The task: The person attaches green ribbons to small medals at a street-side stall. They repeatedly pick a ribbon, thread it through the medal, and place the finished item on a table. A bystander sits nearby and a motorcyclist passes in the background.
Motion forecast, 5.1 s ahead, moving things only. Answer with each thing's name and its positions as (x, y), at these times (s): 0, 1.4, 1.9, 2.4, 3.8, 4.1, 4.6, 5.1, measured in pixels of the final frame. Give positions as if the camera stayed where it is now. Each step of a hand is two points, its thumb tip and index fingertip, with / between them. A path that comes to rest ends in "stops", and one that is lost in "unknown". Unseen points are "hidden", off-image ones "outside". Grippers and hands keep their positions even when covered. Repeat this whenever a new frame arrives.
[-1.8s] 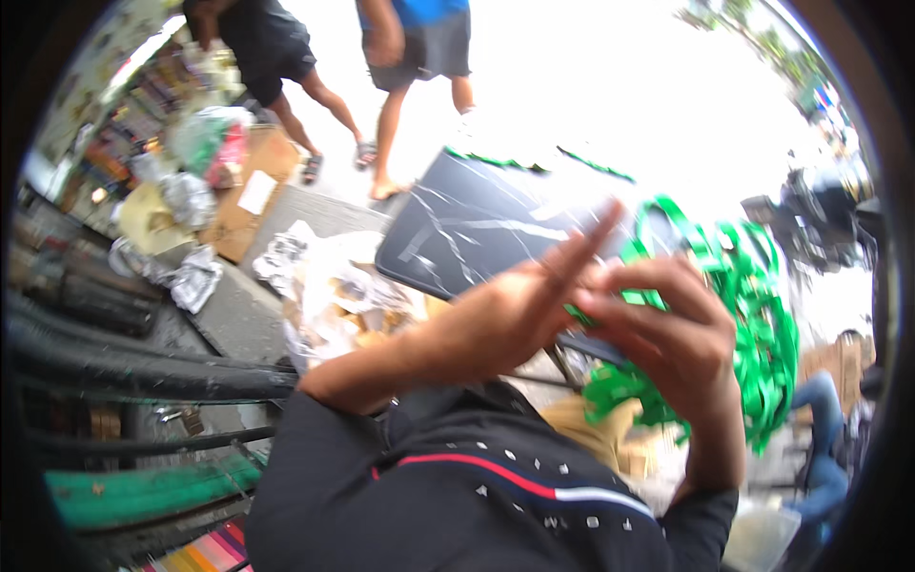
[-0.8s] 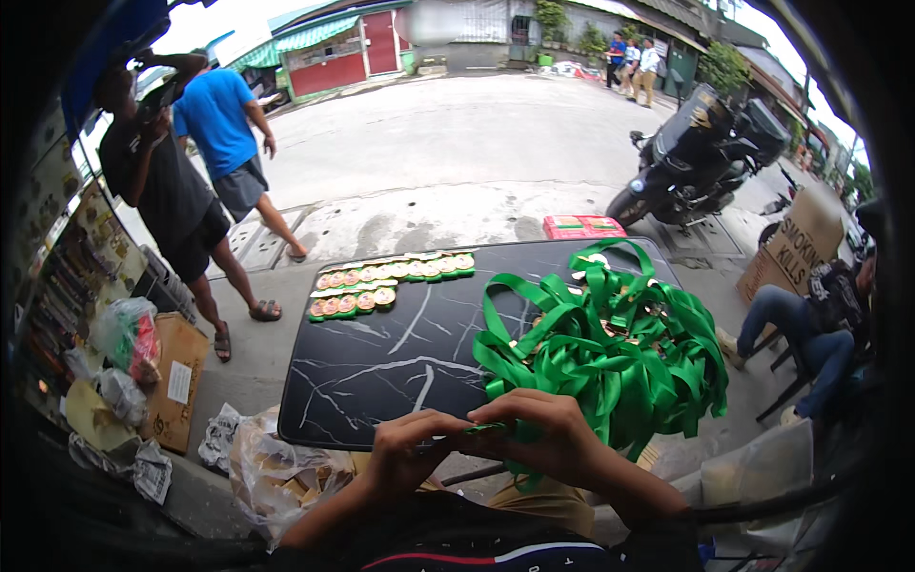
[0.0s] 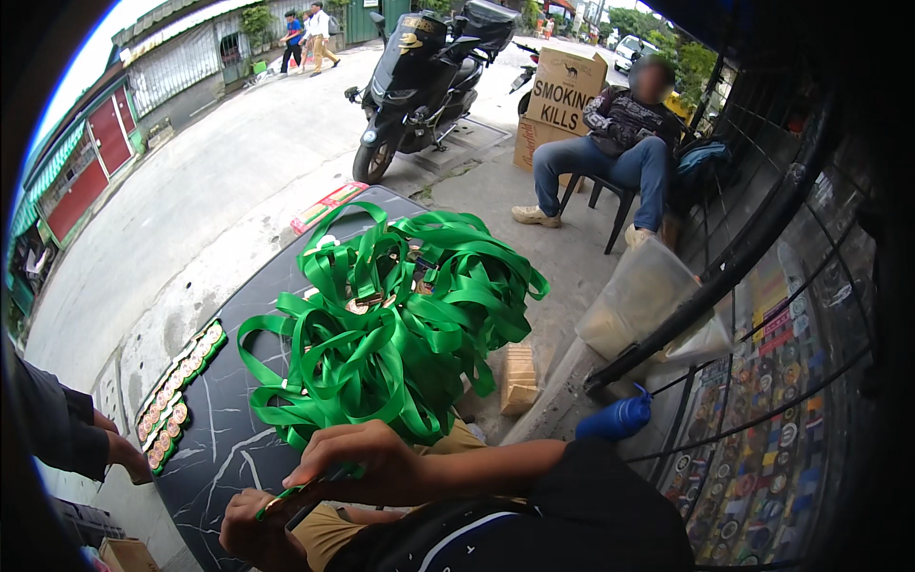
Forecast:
medal with green ribbon: (286, 502) (195, 411) (191, 406) (185, 411) stops
medal with green ribbon: hidden hidden hidden hidden (242, 307) (226, 337) (310, 430) (308, 490)
left hand: (268, 504)/(265, 507) (197, 425)/(187, 417) (200, 428)/(193, 419) (214, 420)/(197, 397) (227, 436)/(245, 412) (151, 455)/(162, 421) (281, 465)/(312, 434) (322, 526)/(283, 507)
right hand: (312, 504)/(300, 484) (197, 393)/(192, 388) (201, 385)/(193, 376) (261, 322)/(254, 332) (329, 156)/(304, 136) (419, 180)/(391, 176) (359, 469)/(370, 418) (346, 546)/(320, 532)

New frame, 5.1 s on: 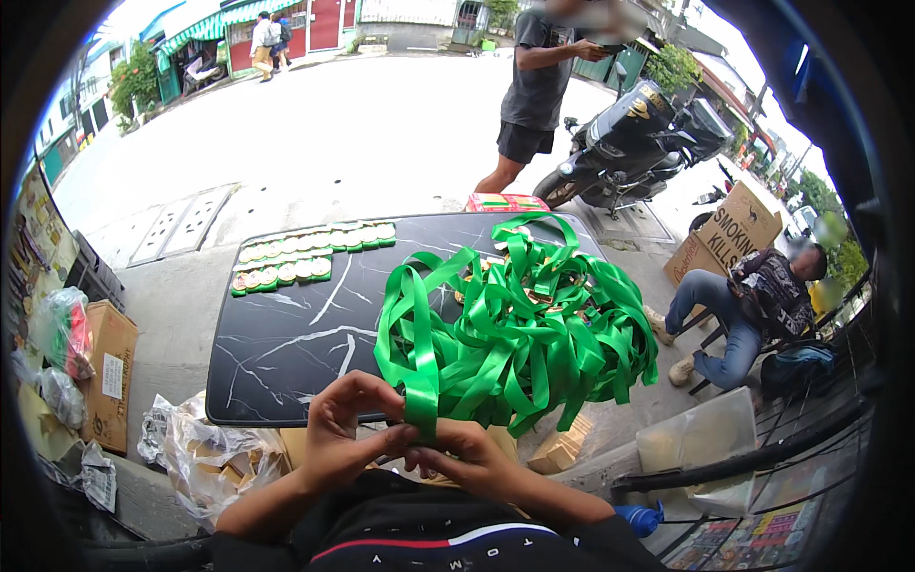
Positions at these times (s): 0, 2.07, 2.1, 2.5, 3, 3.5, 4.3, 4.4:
medal with green ribbon: (422, 400) (393, 423) (389, 426) (379, 428) (373, 432) (391, 446) (426, 472) (437, 489)
left hand: (412, 436)/(393, 399) (410, 440)/(416, 397) (406, 440)/(412, 397) (390, 436)/(407, 401) (379, 443)/(394, 415) (381, 452)/(387, 440) (353, 429)/(416, 446) (306, 436)/(352, 432)
right hand: (408, 466)/(392, 441) (403, 442)/(393, 420) (402, 443)/(392, 421) (391, 448)/(380, 417) (386, 456)/(374, 432) (388, 453)/(376, 431) (502, 495)/(456, 498) (596, 524)/(553, 562)

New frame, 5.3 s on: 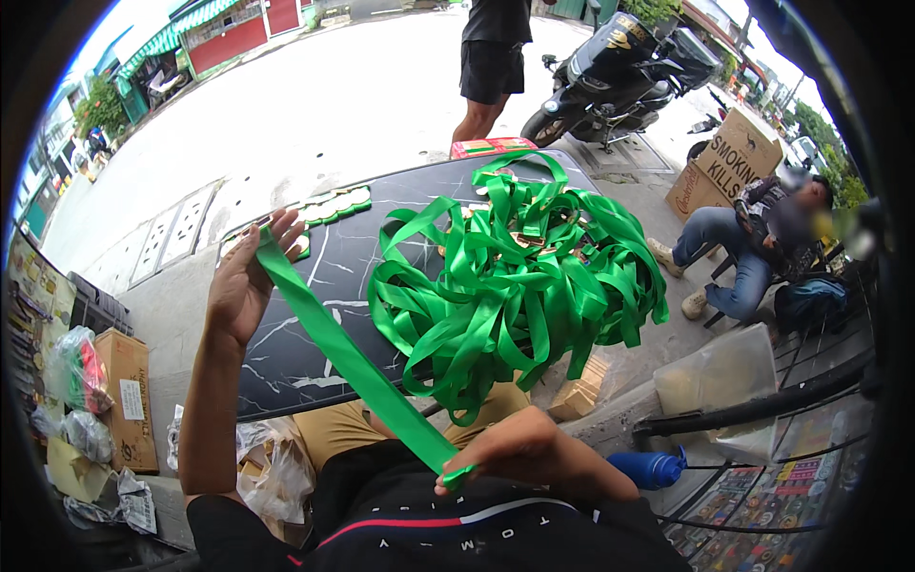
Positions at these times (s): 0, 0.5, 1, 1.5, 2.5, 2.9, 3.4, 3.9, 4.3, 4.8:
medal with green ribbon: (350, 357) (356, 323) (325, 296) (298, 286) (358, 359) (360, 326) (355, 297) (336, 306) (346, 341) (356, 339)
left hand: (251, 225)/(282, 213) (331, 287)/(375, 254) (289, 254)/(320, 206) (240, 226)/(274, 184) (344, 260)/(386, 247) (322, 275)/(367, 227) (385, 358)/(344, 225) (361, 330)/(338, 230) (354, 348)/(368, 280) (351, 312)/(375, 288)
right hand: (468, 476)/(444, 469) (370, 327)/(352, 331) (370, 352)/(360, 334) (376, 380)/(366, 363) (406, 455)/(397, 454) (395, 383)/(406, 310) (391, 379)/(399, 311) (405, 391)/(380, 380) (394, 385)/(384, 351) (396, 375)/(391, 361)

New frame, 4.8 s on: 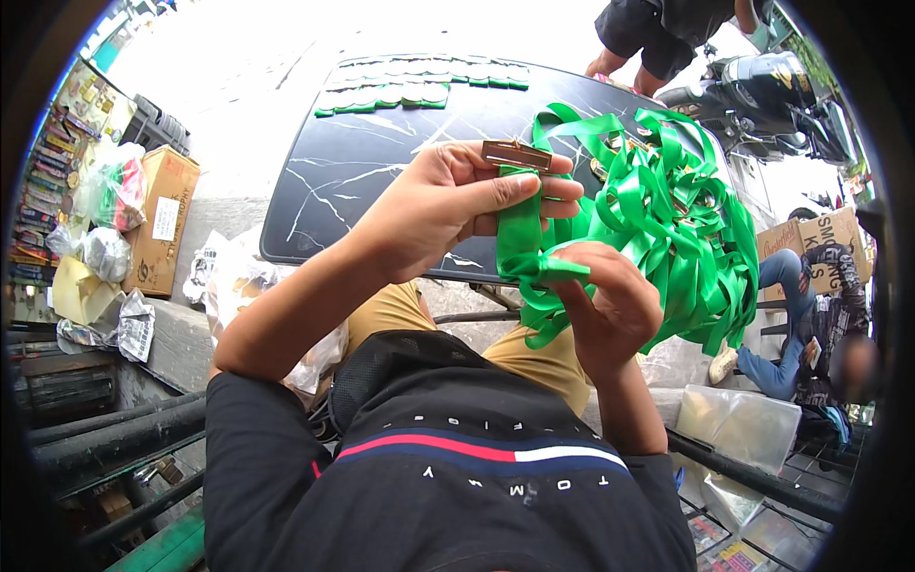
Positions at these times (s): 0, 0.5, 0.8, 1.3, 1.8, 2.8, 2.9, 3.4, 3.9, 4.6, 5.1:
medal with green ribbon: (520, 214) (524, 209) (528, 247) (509, 305) (523, 316) (529, 275) (530, 280) (528, 259) (520, 321) (538, 334) (538, 316)
left hand: (536, 180)/(562, 168) (545, 228)/(569, 173) (522, 275)/(563, 232) (514, 295)/(550, 199) (512, 352)/(546, 324) (527, 327)/(537, 259) (529, 316)/(536, 256) (474, 265)/(464, 246) (475, 353)/(453, 290) (491, 356)/(432, 319) (495, 339)/(452, 306)
right hand: (545, 275)/(555, 258) (538, 263)/(544, 245) (605, 195)/(508, 220) (536, 340)/(533, 278) (541, 314)/(540, 296) (564, 264)/(573, 239) (564, 262)/(572, 237) (547, 287)/(563, 258) (543, 353)/(575, 317) (555, 348)/(588, 312) (555, 336)/(586, 290)

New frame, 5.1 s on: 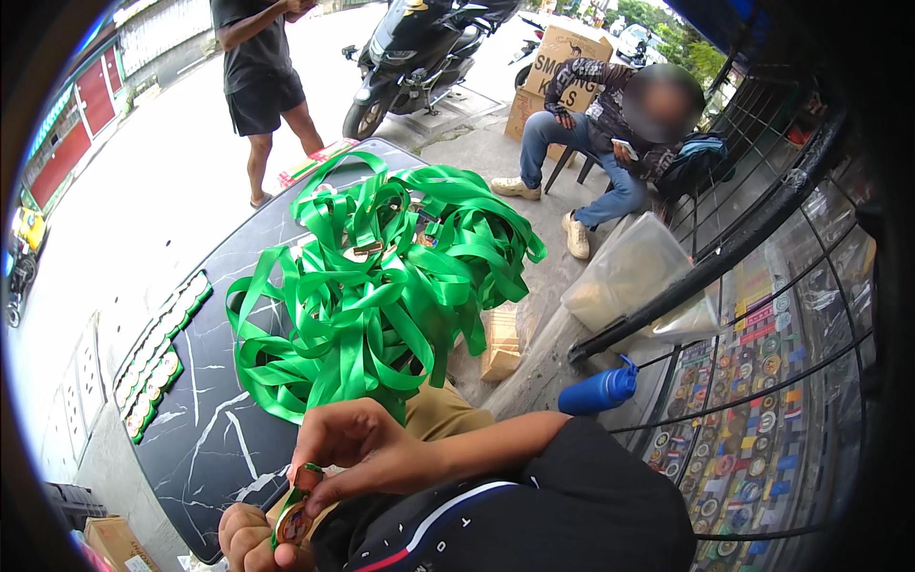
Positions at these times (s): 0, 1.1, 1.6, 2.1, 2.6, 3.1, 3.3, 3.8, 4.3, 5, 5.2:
medal with green ribbon: (293, 518) (193, 341) (180, 351) stops
medal with green ribbon: hidden hidden hidden hidden hidden hidden hidden (296, 247) (271, 242) (225, 470) (238, 458)
left hand: (283, 554)/(273, 537) (213, 379)/(178, 361) (212, 378)/(177, 364) (221, 378)/(188, 369) (218, 380)/(185, 368) (297, 403)/(263, 352) (332, 411)/(290, 359) (267, 413)/(249, 383) (280, 396)/(218, 340) (126, 544)/(102, 515) (142, 423)/(125, 414)
right hand: (321, 511)/(300, 474) (193, 333)/(184, 322) (178, 341)/(166, 334) (162, 365)/(158, 373) (147, 380)/(134, 400) (318, 198)/(310, 198) (305, 247)/(306, 233) (293, 227)/(293, 212) (265, 212)/(278, 182) (292, 419)/(259, 359) (342, 491)/(352, 500)

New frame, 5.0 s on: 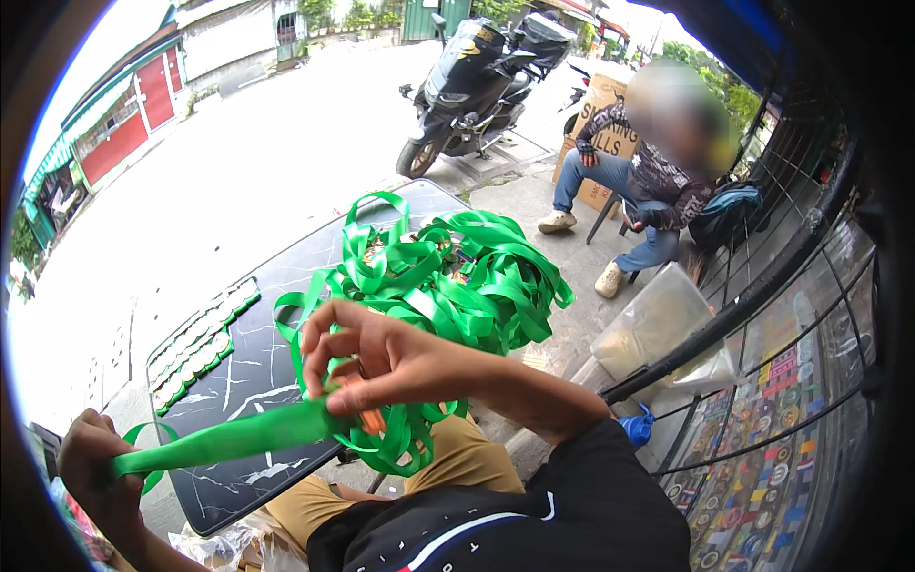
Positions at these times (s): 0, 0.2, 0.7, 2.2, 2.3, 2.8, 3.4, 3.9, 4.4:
medal with green ribbon: (250, 433) (262, 431) (306, 406) (340, 395) (357, 383) (292, 452) (272, 467) (266, 514) (259, 523)
left hand: (135, 472)/(116, 450) (182, 384)/(168, 374) (303, 419)/(331, 400) (377, 473)/(348, 417) (394, 466)/(369, 415) (315, 471)/(304, 453) (272, 482)/(253, 453) (177, 508)/(193, 499) (124, 515)/(130, 483)
right hand: (318, 401)/(300, 350) (348, 478)/(356, 491) (333, 420)/(307, 384) (355, 405)/(326, 395) (363, 410)/(337, 385) (351, 496)/(324, 473) (336, 492)/(328, 498) (340, 505)/(347, 517) (358, 501)/(369, 516)

